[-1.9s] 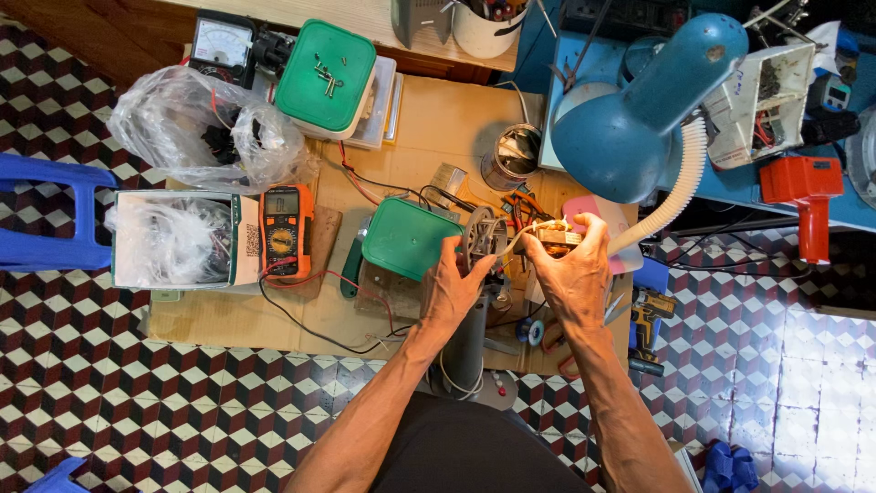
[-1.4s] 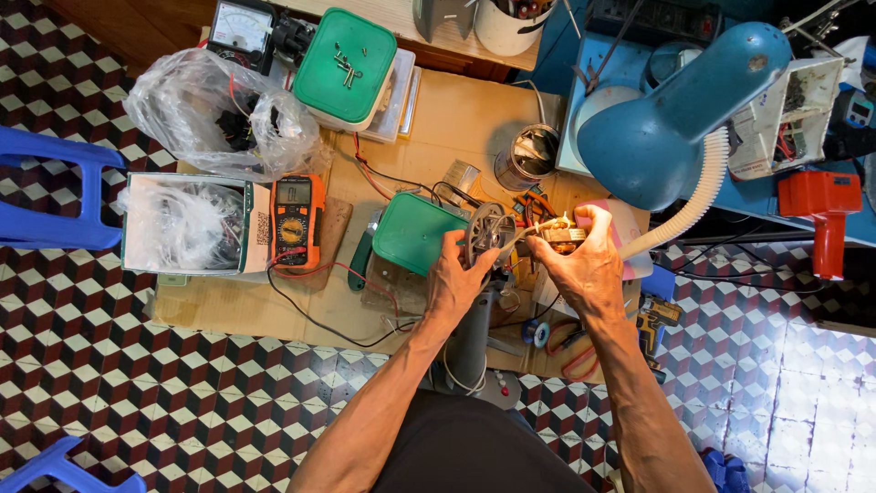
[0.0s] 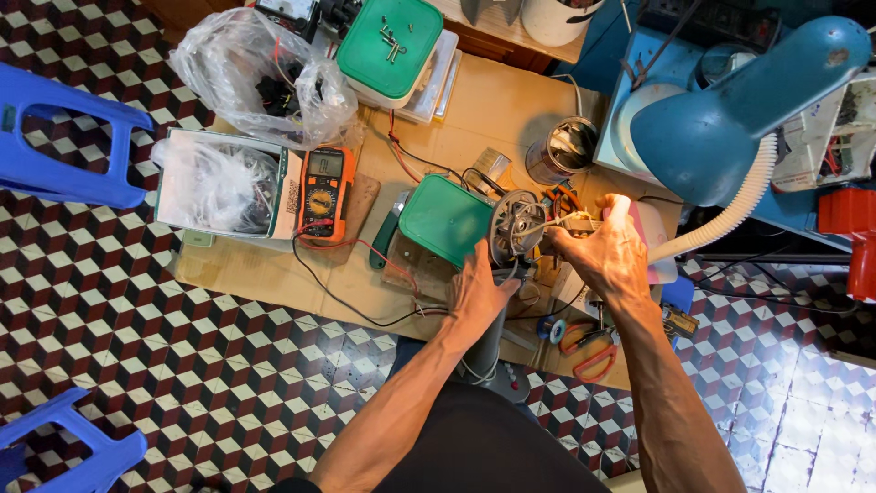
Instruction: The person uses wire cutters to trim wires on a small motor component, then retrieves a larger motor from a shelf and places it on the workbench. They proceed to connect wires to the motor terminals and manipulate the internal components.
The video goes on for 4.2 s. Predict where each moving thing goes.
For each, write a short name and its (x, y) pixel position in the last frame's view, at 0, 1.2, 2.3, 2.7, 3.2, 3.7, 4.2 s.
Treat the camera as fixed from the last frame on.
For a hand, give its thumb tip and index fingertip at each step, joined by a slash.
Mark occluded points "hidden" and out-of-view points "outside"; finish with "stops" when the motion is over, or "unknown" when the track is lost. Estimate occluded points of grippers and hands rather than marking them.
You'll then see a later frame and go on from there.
motor stator with copper windings: (579, 226) (578, 220) (561, 228) (554, 227) (554, 228) (560, 228) (561, 234)
left hand: (517, 283)/(490, 243) (516, 262)/(499, 231) (493, 240)/(493, 222) (489, 240)/(487, 222) (489, 240)/(489, 220) (492, 245)/(491, 224) (495, 246)/(490, 227)
right hand: (553, 232)/(610, 202) (554, 234)/(600, 187) (545, 245)/(575, 199) (539, 248)/(568, 203) (536, 250)/(562, 199) (536, 247)/(569, 195) (553, 242)/(578, 217)

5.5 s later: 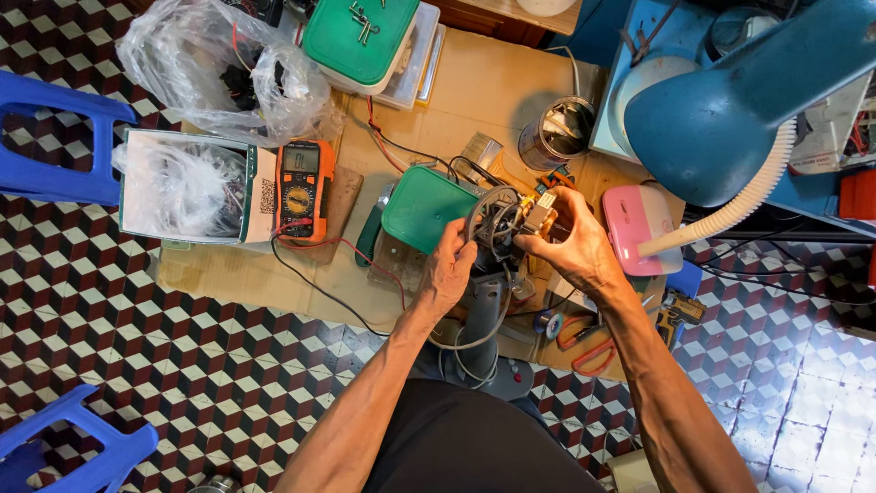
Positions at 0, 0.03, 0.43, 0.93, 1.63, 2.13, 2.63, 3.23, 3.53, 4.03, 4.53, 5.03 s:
round gray metal fan motor housing: (494, 223) (495, 222) (493, 214) (494, 217) (504, 225) (515, 226) (510, 245) (546, 347) (536, 417) (481, 468) (448, 492) outside
motor stator with copper windings: (542, 216) (541, 214) (535, 217) (531, 218) (537, 222) (545, 224) (545, 236) (578, 359) (564, 431) (510, 490) outside outside
left hand: (471, 244)/(473, 222) (471, 244)/(473, 222) (470, 234)/(471, 206) (474, 238)/(474, 211) (492, 249)/(491, 225) (504, 255)/(500, 226) (519, 281)/(500, 240) (552, 379)/(568, 330) (535, 454)/(542, 382) (466, 484)/(497, 431) outside/(493, 420) outside/(491, 427)
right hand: (520, 241)/(551, 192) (519, 240)/(551, 192) (515, 237)/(555, 194) (516, 242)/(551, 199) (520, 242)/(549, 199) (533, 245)/(547, 204) (531, 259)/(545, 214) (551, 398)/(592, 325) (528, 467)/(586, 402) outside/(537, 454) outside/(514, 465) outside/(506, 482)

